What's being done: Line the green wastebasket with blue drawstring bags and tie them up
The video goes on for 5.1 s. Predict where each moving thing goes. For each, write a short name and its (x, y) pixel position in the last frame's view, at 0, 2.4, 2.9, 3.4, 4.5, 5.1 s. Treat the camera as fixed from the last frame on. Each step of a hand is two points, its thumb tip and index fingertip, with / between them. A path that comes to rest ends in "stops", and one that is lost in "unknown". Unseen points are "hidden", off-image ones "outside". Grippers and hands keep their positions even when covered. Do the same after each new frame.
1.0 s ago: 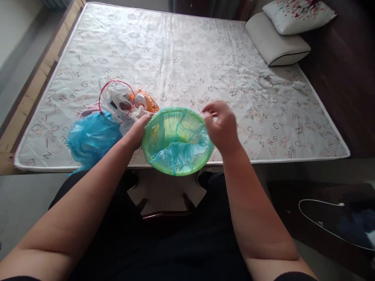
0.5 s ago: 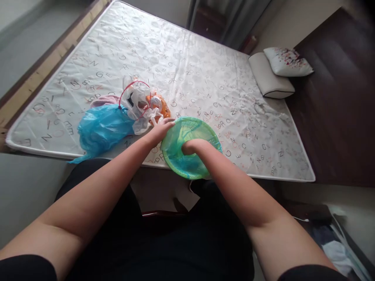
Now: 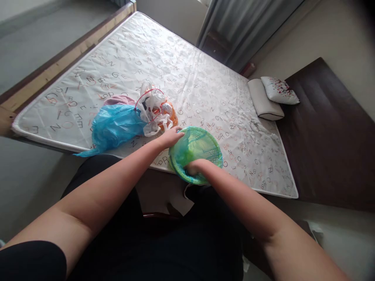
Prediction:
green plastic wastebasket: (196, 155) (183, 155) (188, 161) (202, 146) (216, 143) (216, 143)
blue drawstring bag: (196, 157) (201, 153) (201, 155) (199, 142) (193, 136) (192, 140)
crumpled white and orange trash: (161, 123) (161, 123) (161, 123) (161, 123) (161, 123) (185, 137)
left hand: (183, 133)/(183, 131) (186, 144)/(180, 151) (181, 146)/(178, 149) (177, 134)/(177, 133) (190, 138)/(187, 124) (169, 106)/(170, 97)

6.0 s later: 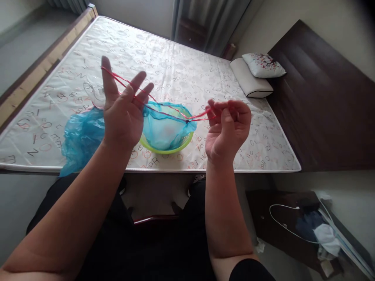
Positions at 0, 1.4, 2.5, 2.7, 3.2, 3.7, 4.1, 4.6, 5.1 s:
blue drawstring bag: (166, 127) (175, 137) (170, 140) (172, 140) (175, 135) (170, 139) (173, 138) (166, 137) (172, 133)
left hand: (132, 88)/(106, 60) (186, 143)/(188, 146) (183, 136)/(174, 145) (179, 126)/(175, 134) (168, 119)/(168, 124) (174, 124)/(172, 133) (170, 127)/(171, 131) (180, 144)/(181, 144) (161, 117)/(162, 126)
right hand: (224, 111)/(229, 105) (216, 111)/(212, 105) (184, 125)/(183, 125) (185, 122)/(184, 128) (170, 141)/(172, 146) (170, 135)/(172, 135) (172, 134)/(172, 139) (178, 125)/(170, 126) (212, 113)/(202, 123)

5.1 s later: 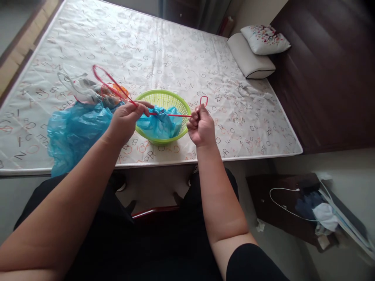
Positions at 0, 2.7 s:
blue drawstring bag: (160, 123) (136, 132)
left hand: (145, 106)/(148, 116) (142, 144)/(132, 128)
right hand: (204, 97)/(194, 110) (163, 116)/(162, 122)

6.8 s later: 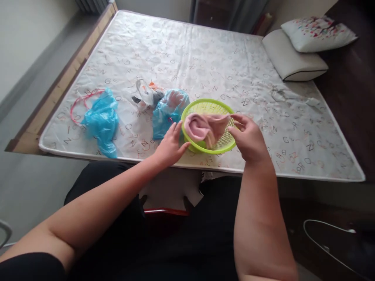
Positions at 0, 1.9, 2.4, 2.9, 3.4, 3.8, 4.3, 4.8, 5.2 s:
green plastic wastebasket: (209, 126) (211, 136) (207, 136) stops
blue drawstring bag: (102, 121) (102, 121) (102, 121) (98, 109) (156, 114) (170, 119) (213, 104) (216, 135) (218, 135)
pink cloth: (206, 128) hidden hidden (133, 131) stops
left hand: (189, 144)/(183, 121) (189, 155)/(189, 130) (143, 131)/(141, 122) (95, 108)/(99, 106) (157, 157)/(162, 151) unknown
right hand: (226, 125)/(227, 116) (185, 127)/(185, 132) unknown

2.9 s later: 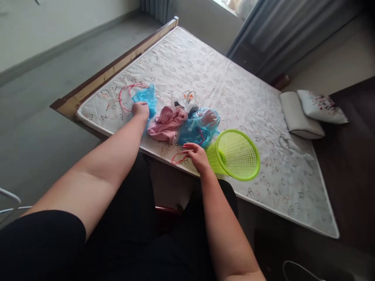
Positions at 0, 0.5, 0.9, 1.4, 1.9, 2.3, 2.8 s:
blue drawstring bag: (145, 100) (201, 125) (218, 135) (261, 137) (266, 163) (262, 163) (248, 160)
left hand: (151, 100)/(153, 99) (199, 162)/(203, 158) unknown
right hand: (186, 149)/(185, 143) (207, 137)/(209, 132) (242, 147)/(238, 140) (297, 151)/(306, 145) outside/(349, 155) outside/(370, 163) (318, 174)/(287, 158)

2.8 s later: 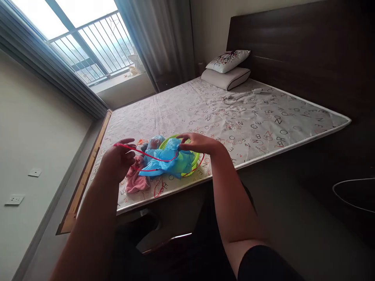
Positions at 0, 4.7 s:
right hand: (175, 146)/(176, 143) (203, 146)/(201, 139)

